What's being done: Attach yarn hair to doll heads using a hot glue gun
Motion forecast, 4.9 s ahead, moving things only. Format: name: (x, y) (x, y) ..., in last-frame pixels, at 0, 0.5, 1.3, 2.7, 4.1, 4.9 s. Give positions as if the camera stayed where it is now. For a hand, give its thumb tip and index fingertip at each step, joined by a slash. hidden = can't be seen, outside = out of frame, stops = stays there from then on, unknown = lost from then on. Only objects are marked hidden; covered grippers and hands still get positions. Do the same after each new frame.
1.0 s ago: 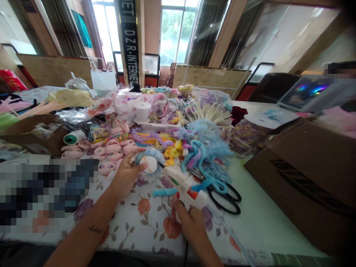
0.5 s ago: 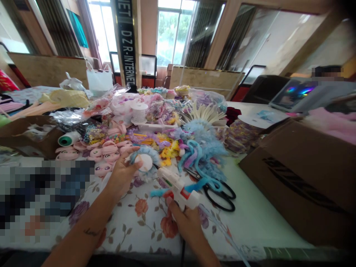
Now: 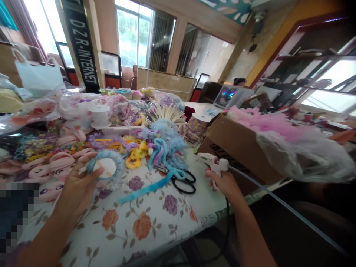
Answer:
doll head with blue frill and white disc: (106, 167) (103, 166) (100, 165) (118, 188) (118, 188) (117, 183)
white hot glue gun: (214, 164) (202, 156) (197, 157) stops
thick blue yarn strand: (155, 186) (155, 186) (159, 183) (164, 177) hidden (171, 175)
left hand: (104, 166)/(97, 154) (102, 166)/(94, 153) (100, 165)/(94, 152) (119, 187)/(126, 170) (118, 186)/(125, 168) (119, 180)/(125, 169)
right hand: (207, 171)/(206, 176) (199, 162)/(200, 161) (125, 194)/(124, 201) (125, 173)/(126, 177) (124, 174)/(123, 180) (129, 171)/(124, 173)

